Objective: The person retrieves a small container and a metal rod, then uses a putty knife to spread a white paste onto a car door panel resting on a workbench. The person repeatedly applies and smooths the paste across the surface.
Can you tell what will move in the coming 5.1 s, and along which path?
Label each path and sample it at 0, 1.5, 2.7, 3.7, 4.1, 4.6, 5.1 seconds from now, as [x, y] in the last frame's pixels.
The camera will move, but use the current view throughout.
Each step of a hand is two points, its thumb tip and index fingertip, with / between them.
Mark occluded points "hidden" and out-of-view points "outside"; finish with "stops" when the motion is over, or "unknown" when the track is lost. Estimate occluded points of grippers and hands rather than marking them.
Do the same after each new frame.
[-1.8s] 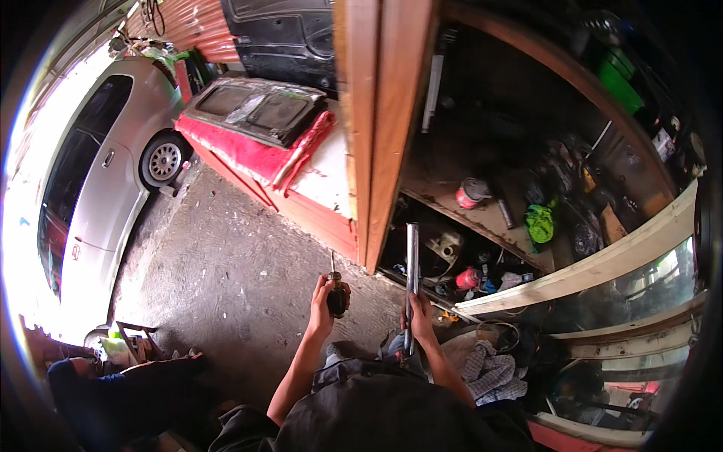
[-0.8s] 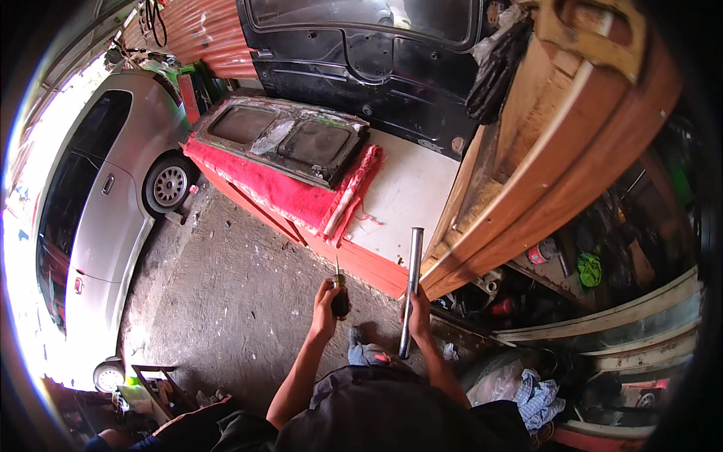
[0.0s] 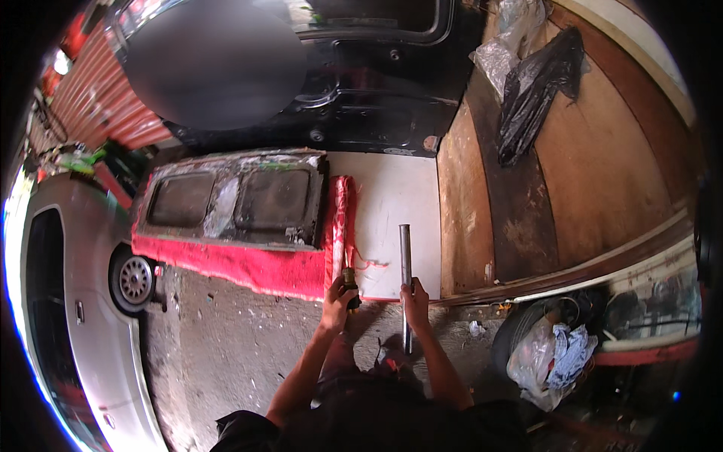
black and yellow screwdriver: [350, 282] [368, 244] stops
shiny metal tube: [407, 288] [392, 251] stops
small red putty can: [555, 241] [555, 241] [555, 241] [555, 241] [555, 241] [550, 250] [546, 273]
left hand: [354, 290]/[353, 276] [377, 261]/[363, 244] [432, 349]/[434, 340] [527, 313]/[529, 305] [540, 265]/[535, 244] [544, 255]/[537, 237] [536, 273]/[528, 265]
right hand: [403, 285]/[404, 287] [389, 259]/[403, 249] [478, 368]/[483, 361] [548, 329]/[549, 323] [555, 254]/[557, 247] [541, 242]/[537, 236] [515, 233]/[507, 235]

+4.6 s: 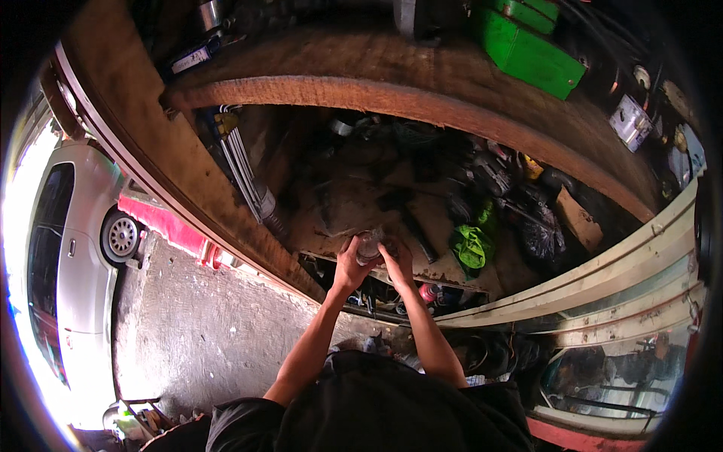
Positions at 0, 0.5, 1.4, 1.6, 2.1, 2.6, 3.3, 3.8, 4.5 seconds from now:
small red putty can: [367, 249] [328, 267] [317, 301] [309, 309] [250, 337] [199, 329] [175, 262] [180, 228] [213, 215]
clear plastic mixing sheet: hidden [367, 226] [388, 239] [390, 242] [331, 315] [258, 304] [227, 241] [246, 226] [264, 224]
left hand: [379, 259]/[367, 234] [344, 272]/[327, 258] [334, 308]/[317, 292] [328, 316]/[310, 298] [273, 346]/[256, 328] [220, 330]/[205, 321] [192, 267]/[180, 257] [191, 241]/[186, 226] [222, 228]/[217, 214]
right hand: [377, 243]/[381, 237] [362, 232]/[355, 234] [395, 265]/[397, 260] [398, 270]/[403, 261] [351, 341]/[355, 336] [279, 317]/[279, 311] [241, 261]/[243, 257] [240, 246]/[246, 244] [260, 237]/[270, 236]

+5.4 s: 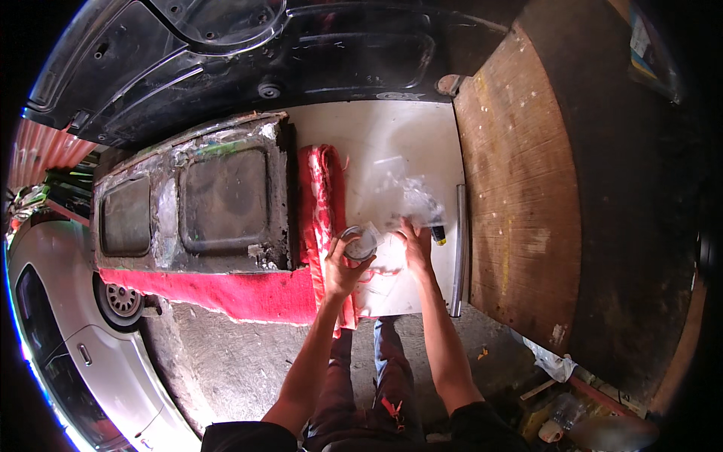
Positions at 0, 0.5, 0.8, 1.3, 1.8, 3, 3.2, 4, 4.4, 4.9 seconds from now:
black and yellow screwdriver: [438, 231] [438, 231] [438, 231] [438, 231] [433, 218] [246, 385] [199, 414] [125, 351] [105, 269] [132, 214]
shiny metal tube: [459, 250] [459, 250] [444, 244] [442, 252] [452, 263] [390, 321] [325, 348] [209, 316] [178, 273] [172, 263]
clear plastic mixing sheet: [407, 199] [379, 196] [378, 187] [378, 187] [378, 187] hidden hidden hidden hidden hidden
left hand: [372, 258]/[358, 236] [375, 260]/[361, 234] [380, 262]/[358, 230] [383, 267]/[369, 244] [419, 246]/[442, 229] [263, 351]/[253, 327] [214, 386]/[213, 360] [151, 335]/[146, 321] [137, 268]/[129, 250] [161, 224]/[156, 205]
right hand: [402, 218]/[403, 213] [391, 223]/[387, 225] [432, 251]/[434, 245] [436, 254]/[446, 246] [451, 261]/[447, 261] [397, 297]/[386, 291] [341, 320]/[334, 313] [223, 291]/[226, 285] [195, 255]/[200, 254] [191, 251]/[198, 250]

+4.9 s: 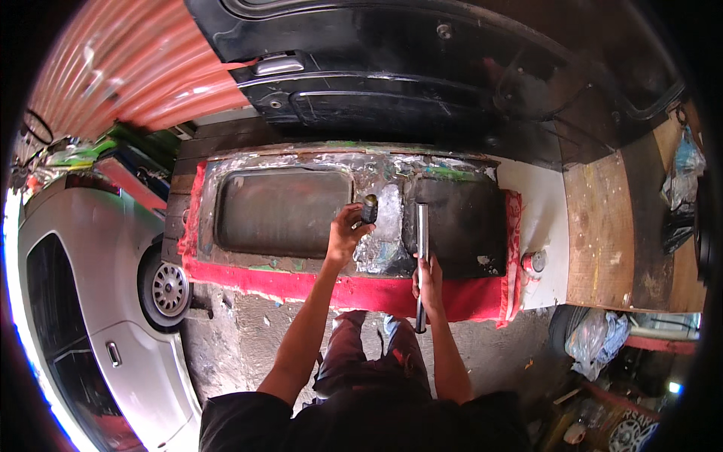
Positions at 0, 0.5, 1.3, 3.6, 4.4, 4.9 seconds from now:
black and yellow screwdriver: [369, 210] [389, 208] [406, 225] [405, 232] [403, 224] [402, 223]
shiny metal tube: [423, 267] [416, 259] [426, 257] [438, 262] [449, 260] [452, 257]
left hand: [372, 228]/[363, 206] [384, 222]/[384, 203] [409, 235]/[407, 214] [406, 240]/[407, 221] [406, 232]/[405, 213] [406, 232]/[404, 213]
right hand: [423, 258]/[416, 258] [419, 253]/[411, 253] [428, 248]/[421, 249] [444, 252]/[434, 259] [456, 251]/[444, 257] [458, 249]/[446, 254]

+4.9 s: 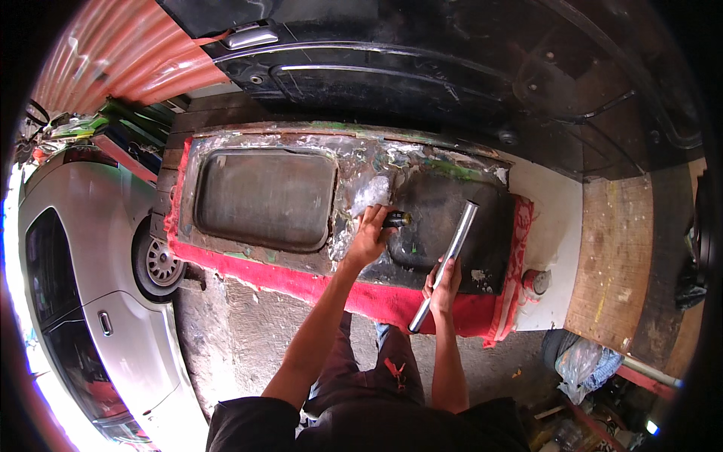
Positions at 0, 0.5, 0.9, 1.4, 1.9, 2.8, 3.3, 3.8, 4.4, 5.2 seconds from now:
shiny metal tube: [444, 267] [443, 265] [436, 268] [430, 265] [433, 268] [415, 269] [415, 269] [430, 270] [429, 268] [434, 277]
left hand: [395, 231]/[395, 210] [396, 233]/[396, 211] [396, 233]/[396, 211] [385, 233]/[386, 212] [397, 235]/[399, 212] [397, 236]/[398, 214] [385, 232]/[386, 212] [397, 238]/[398, 218] [394, 239]/[395, 218] [395, 243]/[400, 224]
right hand: [451, 259]/[439, 262] [450, 258]/[436, 260] [445, 260]/[433, 263] [437, 255]/[425, 260] [442, 258]/[430, 262] [425, 259]/[418, 262] [417, 256]/[412, 261] [436, 260]/[426, 267] [433, 262]/[425, 263] [442, 272]/[431, 274]

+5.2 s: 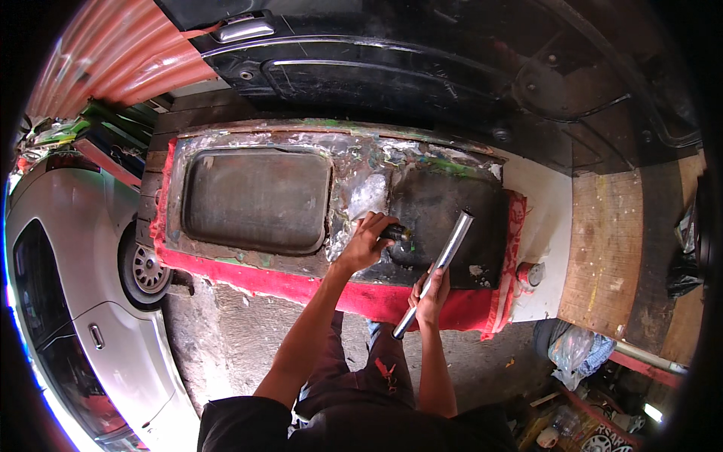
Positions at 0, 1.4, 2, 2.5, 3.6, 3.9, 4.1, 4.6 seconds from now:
black and yellow screwdriver: [392, 232] [388, 230] [383, 228] [392, 232] [389, 222] [389, 225] [387, 225] [385, 216]
shiny metal tube: [434, 275] [441, 276] [400, 273] [431, 273] [440, 266] [423, 264] [440, 262] [429, 270]
left hand: [393, 242]/[397, 223] [392, 240]/[393, 221] [390, 239]/[389, 218] [393, 243]/[395, 223] [390, 234]/[392, 214] [390, 237]/[391, 215] [390, 238]/[392, 216] [386, 229]/[389, 208]
right hand: [442, 270]/[430, 272] [446, 272]/[432, 271] [399, 266]/[397, 265] [438, 267]/[428, 270] [442, 262]/[431, 266] [424, 260]/[415, 265] [449, 257]/[435, 260] [436, 265]/[425, 269]

